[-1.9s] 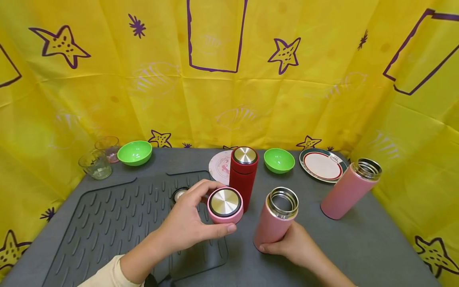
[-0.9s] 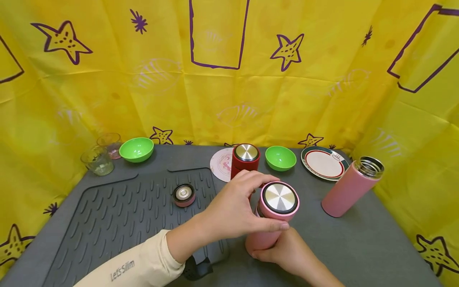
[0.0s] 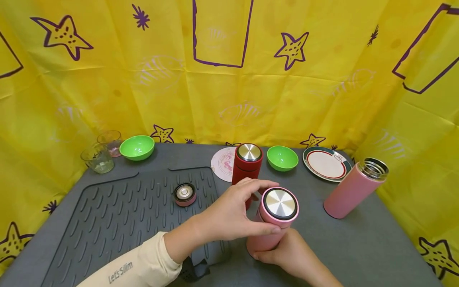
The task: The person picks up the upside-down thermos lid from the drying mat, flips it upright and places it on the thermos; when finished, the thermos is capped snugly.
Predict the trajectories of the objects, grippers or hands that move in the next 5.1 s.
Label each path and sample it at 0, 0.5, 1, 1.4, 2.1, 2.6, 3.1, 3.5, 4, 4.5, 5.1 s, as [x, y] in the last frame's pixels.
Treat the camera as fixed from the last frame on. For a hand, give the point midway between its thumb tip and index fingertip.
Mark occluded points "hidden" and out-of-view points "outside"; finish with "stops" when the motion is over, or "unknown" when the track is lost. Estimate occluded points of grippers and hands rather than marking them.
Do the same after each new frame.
pink thermos bottle: [265, 240] [264, 241] [264, 242] [264, 242] [264, 242] [264, 242] [263, 244] [266, 228] stops

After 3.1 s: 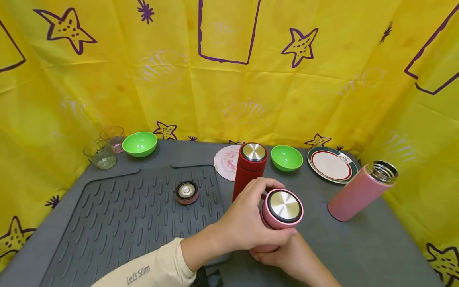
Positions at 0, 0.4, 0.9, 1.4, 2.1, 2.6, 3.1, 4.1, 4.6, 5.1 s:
pink thermos bottle: [266, 246] [269, 230] [267, 229] [267, 227] [267, 229] [266, 228] [267, 247] [266, 228] [269, 247] [270, 230]

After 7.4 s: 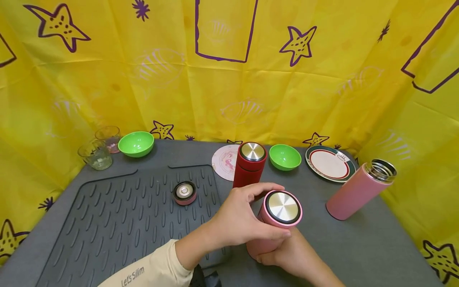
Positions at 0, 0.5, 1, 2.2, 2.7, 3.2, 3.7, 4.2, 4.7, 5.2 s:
pink thermos lid with steel top: [282, 209] [282, 208] [298, 187] [315, 157] stops
pink thermos bottle: [265, 243] [269, 230] [283, 212] [299, 185] stops
pink thermos lid with steel top: [185, 193] [185, 193] [185, 193] [185, 192] [185, 191] [186, 197] [226, 241] [230, 246] [232, 235] [226, 246]
left hand: [286, 213] [275, 208] [213, 211] [181, 192] [182, 192] [186, 199] [226, 243] [231, 248] [229, 229] [232, 250]
right hand: [255, 245] [252, 245] [271, 230] [302, 205] [308, 222] [282, 247] [235, 247] [229, 246] [232, 240] [233, 247]

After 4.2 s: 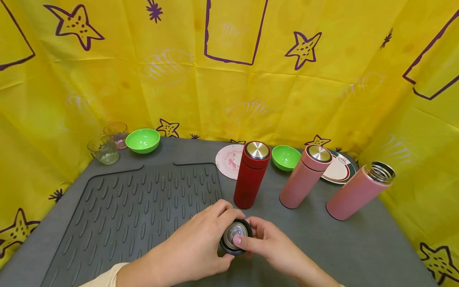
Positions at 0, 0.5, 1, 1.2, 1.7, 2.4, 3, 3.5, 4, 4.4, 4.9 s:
pink thermos lid with steel top: [236, 237] [238, 227] [233, 235] [234, 234] [211, 215] [201, 211] [202, 211] [206, 210] [226, 206] [262, 207] [281, 221]
pink thermos bottle: [359, 191] [359, 191] [359, 191] [359, 191] [359, 191] [359, 192] [349, 207] [309, 234] [274, 250] [268, 251] [262, 260]
left hand: [235, 241] [235, 222] [237, 242] [237, 240] [215, 222] [204, 217] [204, 217] [208, 216] [229, 211] [265, 217] [283, 231]
right hand: [233, 239] [237, 233] [239, 237] [245, 235] [349, 213] [341, 204] [331, 222] [291, 250] [260, 259] [252, 257] [250, 255]

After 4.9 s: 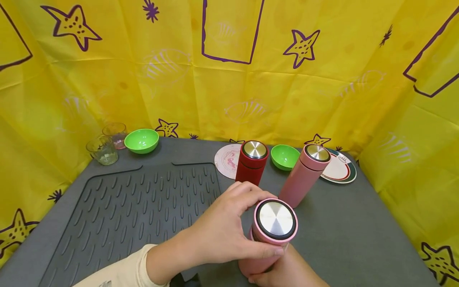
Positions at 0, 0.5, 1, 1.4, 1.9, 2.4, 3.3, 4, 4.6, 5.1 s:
pink thermos bottle: [260, 260] [258, 253] [257, 268] [258, 250] [256, 270] [257, 251] [257, 250] [255, 250] [256, 251] [255, 266]

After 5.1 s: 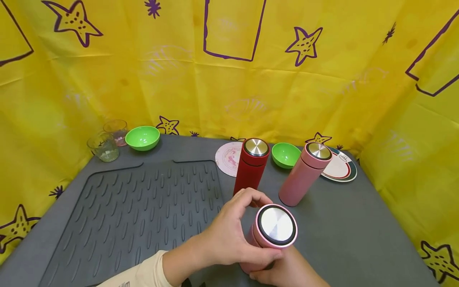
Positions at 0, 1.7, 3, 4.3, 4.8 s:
pink thermos bottle: [256, 264] [263, 250] [262, 248] hidden [258, 248]

